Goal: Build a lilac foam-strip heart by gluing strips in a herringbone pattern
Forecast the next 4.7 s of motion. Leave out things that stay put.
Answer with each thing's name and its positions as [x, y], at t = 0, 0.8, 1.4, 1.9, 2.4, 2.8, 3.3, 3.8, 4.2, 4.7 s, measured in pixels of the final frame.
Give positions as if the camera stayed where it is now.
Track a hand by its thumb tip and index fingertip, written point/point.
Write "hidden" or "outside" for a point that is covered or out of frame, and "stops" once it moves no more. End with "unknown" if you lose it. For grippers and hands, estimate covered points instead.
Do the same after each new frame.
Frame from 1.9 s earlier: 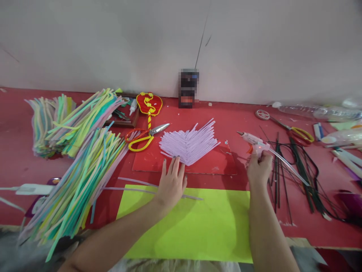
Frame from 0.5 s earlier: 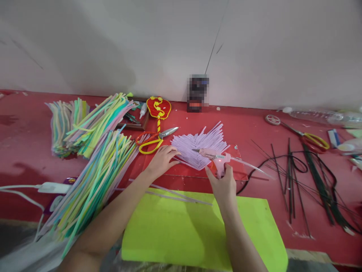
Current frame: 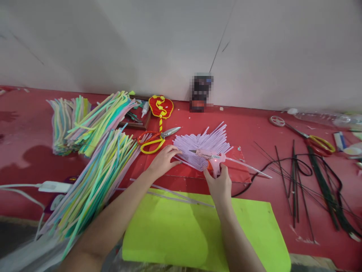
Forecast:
pink hot glue gun: [214, 159] [208, 159] [199, 158] [199, 158] [199, 158] [199, 158] [200, 158] [202, 160] [203, 160] [205, 162]
right hand: [205, 166]/[217, 163] [203, 170]/[212, 163] [197, 169]/[204, 162] [197, 170]/[203, 162] [197, 170]/[203, 163] [198, 170]/[204, 163] [199, 171]/[205, 164] [201, 173]/[208, 166] [202, 173]/[208, 167] [204, 175]/[210, 168]

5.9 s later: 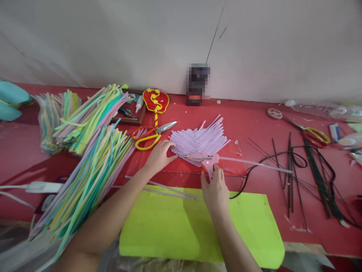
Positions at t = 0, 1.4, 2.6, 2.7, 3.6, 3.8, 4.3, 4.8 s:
pink hot glue gun: [207, 160] [216, 166] [223, 170] [223, 170] [230, 170] [236, 157] [231, 148] [230, 148]
right hand: [205, 173]/[211, 166] [214, 178]/[220, 171] [219, 182]/[226, 176] [219, 183]/[226, 176] [221, 179]/[232, 176] [225, 166]/[236, 167] [226, 156]/[233, 159] [224, 154]/[234, 151]

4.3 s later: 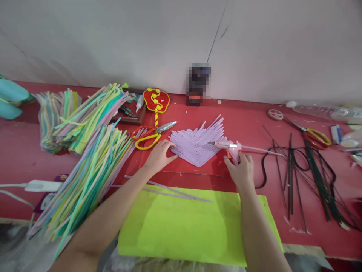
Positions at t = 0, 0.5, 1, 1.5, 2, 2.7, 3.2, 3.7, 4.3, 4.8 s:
left hand: [175, 155]/[175, 148] [176, 156]/[175, 148] [176, 155]/[176, 148] [176, 156]/[176, 148] [174, 153]/[176, 148] [169, 151]/[176, 148] [166, 150]/[176, 148] [171, 150]/[178, 148] [175, 155]/[179, 151] [176, 156]/[178, 153]
right hand: [226, 157]/[233, 160] [224, 155]/[235, 152] [193, 161]/[192, 161] stops

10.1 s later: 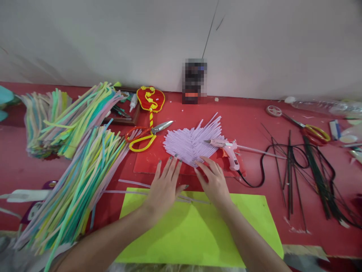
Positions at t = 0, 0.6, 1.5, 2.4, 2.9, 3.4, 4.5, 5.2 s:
left hand: [185, 184]/[182, 165] [175, 171]/[174, 154] [164, 153]/[167, 150] stops

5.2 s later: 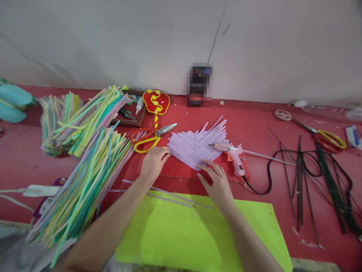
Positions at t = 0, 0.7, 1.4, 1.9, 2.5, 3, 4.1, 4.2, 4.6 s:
left hand: [169, 154]/[171, 154] [168, 154]/[170, 153] [168, 154]/[170, 154] [168, 154]/[171, 152] [181, 173]/[180, 156] [179, 170]/[176, 153] [186, 177]/[186, 160] [187, 178]/[188, 161] [186, 177]/[190, 161]

